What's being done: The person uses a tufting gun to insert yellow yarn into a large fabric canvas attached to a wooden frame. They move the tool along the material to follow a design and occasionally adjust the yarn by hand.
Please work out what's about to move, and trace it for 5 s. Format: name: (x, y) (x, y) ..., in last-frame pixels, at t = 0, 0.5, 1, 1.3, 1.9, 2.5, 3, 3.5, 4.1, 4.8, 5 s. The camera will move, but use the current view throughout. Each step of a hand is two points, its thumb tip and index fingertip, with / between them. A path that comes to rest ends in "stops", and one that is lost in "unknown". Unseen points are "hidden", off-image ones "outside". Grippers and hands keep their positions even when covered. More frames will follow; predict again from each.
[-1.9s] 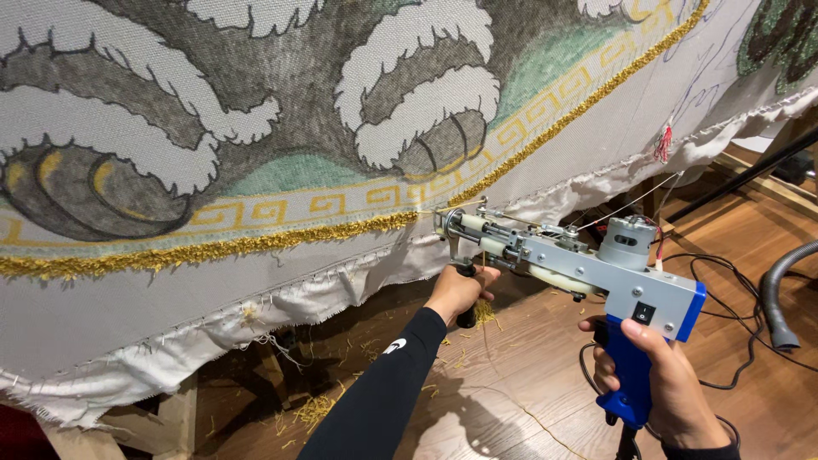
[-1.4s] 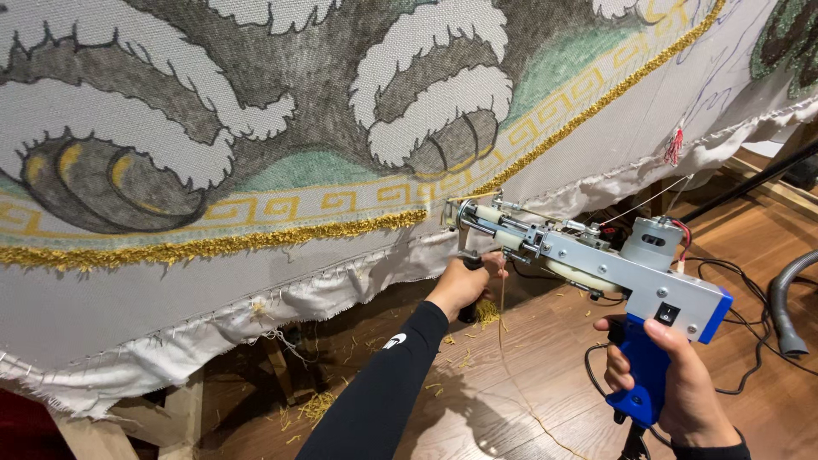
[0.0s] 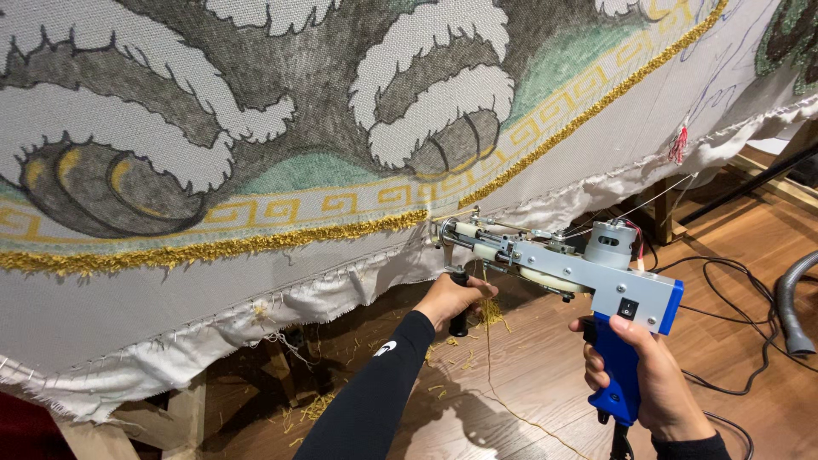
blue and grey tufting gun: (593, 277) (586, 273) (553, 278) (556, 277) (579, 275) (608, 275) (620, 271) (594, 270) (589, 268) (551, 276) (552, 277)
yellow yarn strand: (488, 345) (486, 345) (472, 307) (475, 277) (529, 301) (528, 297) (516, 297) (503, 321) (501, 310) (504, 297) (496, 287)
left hand: (496, 292)/(490, 295) (491, 281)/(485, 290) (462, 268)/(462, 274) (464, 260)/(459, 270) (487, 261)/(475, 246) (502, 257)/(501, 254) (509, 264)/(512, 266) (494, 278)/(496, 283) (495, 275)/(490, 282) (464, 263)/(459, 271) (462, 261)/(457, 264)
right hand: (617, 319)/(576, 329) (606, 313)/(567, 324) (558, 322)/(543, 327) (559, 318)/(541, 328) (596, 323)/(569, 323) (633, 321)/(597, 321) (647, 320)/(602, 320) (622, 313)/(582, 323) (613, 311)/(575, 322) (554, 319)/(540, 323) (551, 318)/(538, 325)

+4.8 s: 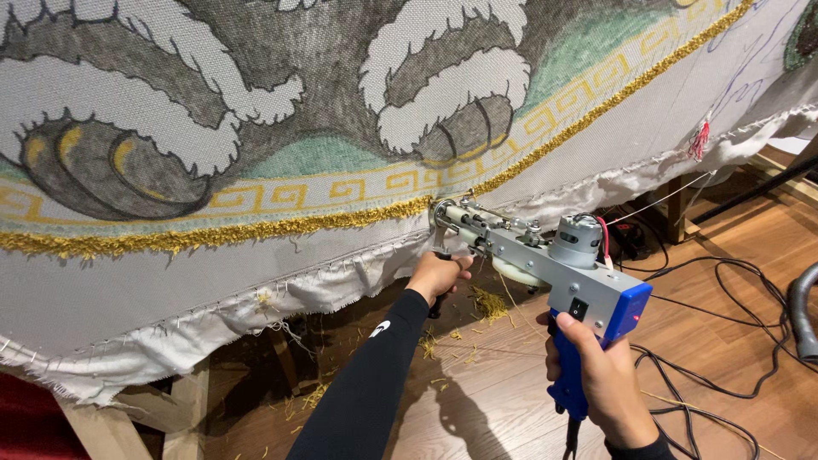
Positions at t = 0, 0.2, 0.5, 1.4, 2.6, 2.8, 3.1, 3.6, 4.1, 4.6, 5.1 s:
blue and grey tufting gun: (560, 275) (560, 276) (563, 276) (632, 276) (615, 250) (598, 266) (597, 324) (573, 360) (571, 350) (608, 276) (638, 260)
yellow yarn strand: (509, 294) (501, 283) (494, 275) (588, 305) (585, 288) (573, 309) (658, 159) (621, 236) (662, 230) (460, 310) (481, 336)
left hand: (470, 258)/(464, 266) (468, 256)/(462, 259) (469, 253)/(462, 259) (530, 263)/(520, 269) (491, 239)/(485, 240) (477, 242)/(475, 252) (480, 265)/(481, 264) (452, 267)/(447, 269) (447, 268)/(439, 262) (461, 243)/(466, 242) (497, 250)/(502, 254)
right hand: (563, 319)/(548, 323) (560, 318)/(546, 324) (563, 320)/(547, 327) (664, 335)/(646, 334) unknown

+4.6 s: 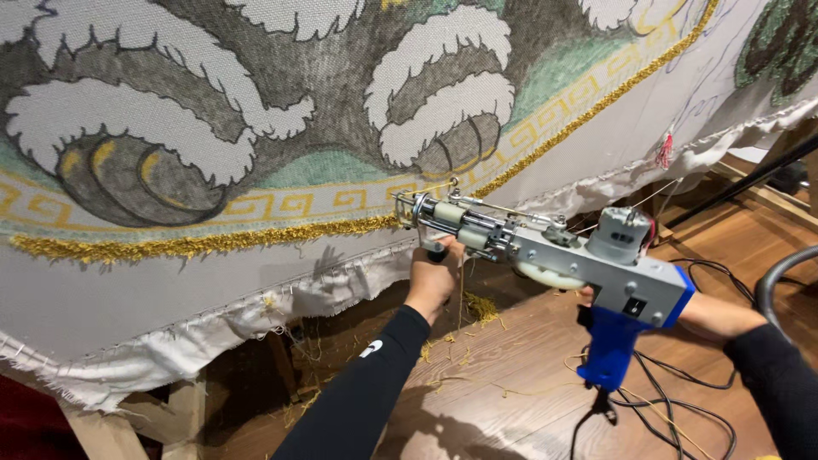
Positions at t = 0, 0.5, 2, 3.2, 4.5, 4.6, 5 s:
blue and grey tufting gun: (596, 271) (621, 256) (577, 281) (557, 278) (619, 275) (612, 275) (595, 275)
yellow yarn strand: (461, 307) (481, 331) (476, 338) (509, 298) (503, 313) (497, 319) (479, 333)
left hand: (461, 245)/(465, 244) (494, 250)/(498, 254) (492, 265)/(485, 261) (472, 252)/(465, 271) (511, 257)/(509, 260) (509, 262)/(507, 268) (500, 278)/(489, 285)
right hand: (645, 302)/(605, 286) (642, 292)/(609, 296) (586, 310)/(588, 316) (558, 307)/(553, 318) (633, 312)/(607, 320) (627, 312)/(603, 321) (611, 310)/(589, 324)

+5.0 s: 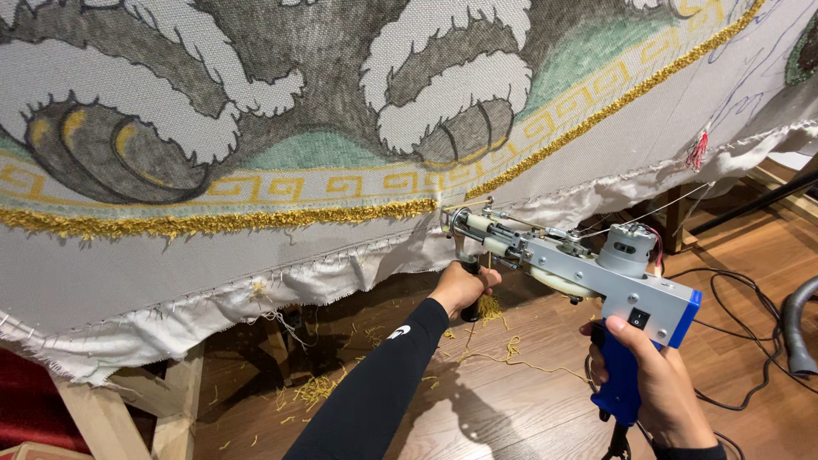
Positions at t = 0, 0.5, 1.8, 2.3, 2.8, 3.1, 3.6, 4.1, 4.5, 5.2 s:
blue and grey tufting gun: (601, 281) (595, 280) (564, 276) (566, 276) (623, 280) (637, 279) (607, 279) (598, 275) (569, 273) (570, 272)
yellow yarn strand: (473, 332) (470, 334) (487, 273) (503, 287) (502, 312) (500, 328) (482, 334) (481, 331) (475, 323) (515, 283)
left hand: (499, 276)/(487, 282) (502, 272)/(486, 283) (474, 257)/(462, 259) (476, 256)/(463, 256) (510, 262)/(509, 252) (517, 261)/(515, 264) (498, 274)/(506, 276) (496, 266)/(495, 273) (480, 260)/(477, 266) (473, 250)/(471, 254)
right hand: (613, 322)/(589, 334) (605, 317)/(582, 332) (563, 310)/(556, 322) (564, 313)/(552, 322) (640, 326)/(608, 332) (653, 325)/(614, 330) (622, 319)/(595, 333) (609, 311)/(587, 325) (572, 309)/(562, 322) (569, 307)/(560, 314)

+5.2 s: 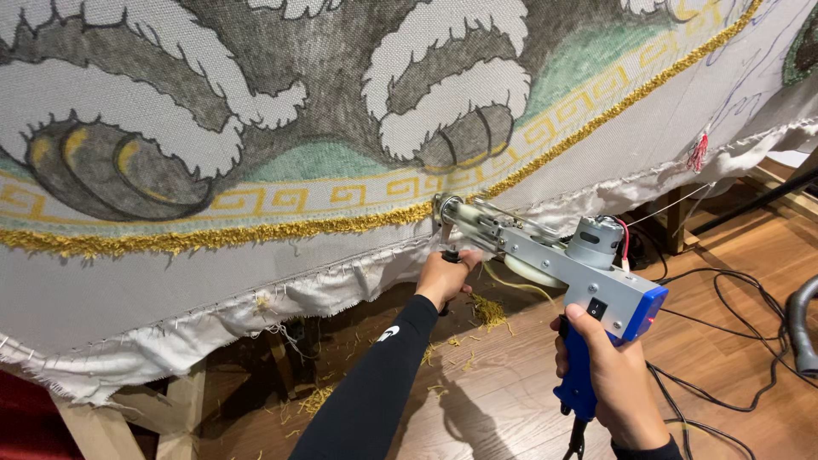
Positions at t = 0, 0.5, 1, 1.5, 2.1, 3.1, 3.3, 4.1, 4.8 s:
blue and grey tufting gun: (573, 275) (614, 276) (641, 279) (612, 279) (595, 273) (568, 271) (575, 271) (634, 273) (649, 276)
yellow yarn strand: (518, 286) (529, 306) (533, 308) (515, 315) (508, 302) (497, 275) (501, 291) (527, 380) (514, 329)
left hand: (476, 254)/(473, 258) (511, 263)/(501, 255) (519, 261)/(523, 258) (507, 272)/(509, 274) (499, 266)/(494, 264) (478, 253)/(475, 257) (485, 255)/(481, 252) (519, 260)/(515, 259) (527, 267)/(527, 269)
right hand: (574, 309)/(565, 317) (629, 319)/(604, 329) (662, 323)/(625, 330) (629, 320)/(603, 334) (606, 312)/(592, 322) (567, 305)/(559, 320) (576, 309)/(566, 321) (659, 320)/(624, 331) (683, 319)/(632, 332)

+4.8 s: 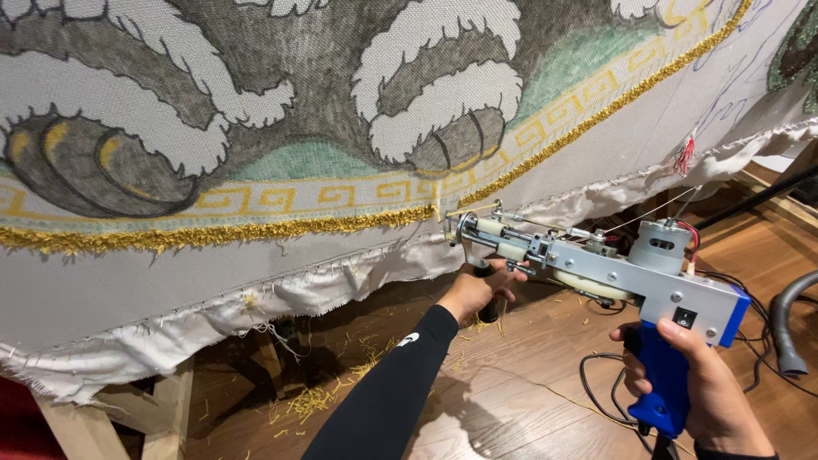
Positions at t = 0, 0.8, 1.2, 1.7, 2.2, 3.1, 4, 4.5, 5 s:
blue and grey tufting gun: (634, 280) (569, 252) (506, 271) (480, 281) (497, 286) (585, 201) (546, 255) (515, 302) (558, 224)
yellow yarn strand: (501, 332) (472, 301) (452, 344) (453, 348) (456, 352) (508, 307) (570, 64) (651, 156) (419, 307)
left hand: (514, 270)/(514, 272) (452, 265)/(454, 266) (413, 279)/(421, 277) (411, 282)/(413, 285) (412, 281)/(414, 282) (436, 225)/(445, 216) (407, 230)/(404, 241) (384, 243)/(385, 250) (424, 220)/(432, 226)
right hand: (666, 323)/(616, 336) (629, 261)/(616, 248) (465, 197)/(473, 192) (425, 202)/(432, 202) (461, 182)/(468, 185) (582, 373)/(581, 368) outside/(601, 25) (643, 143)/(641, 142) (615, 313)/(559, 280)

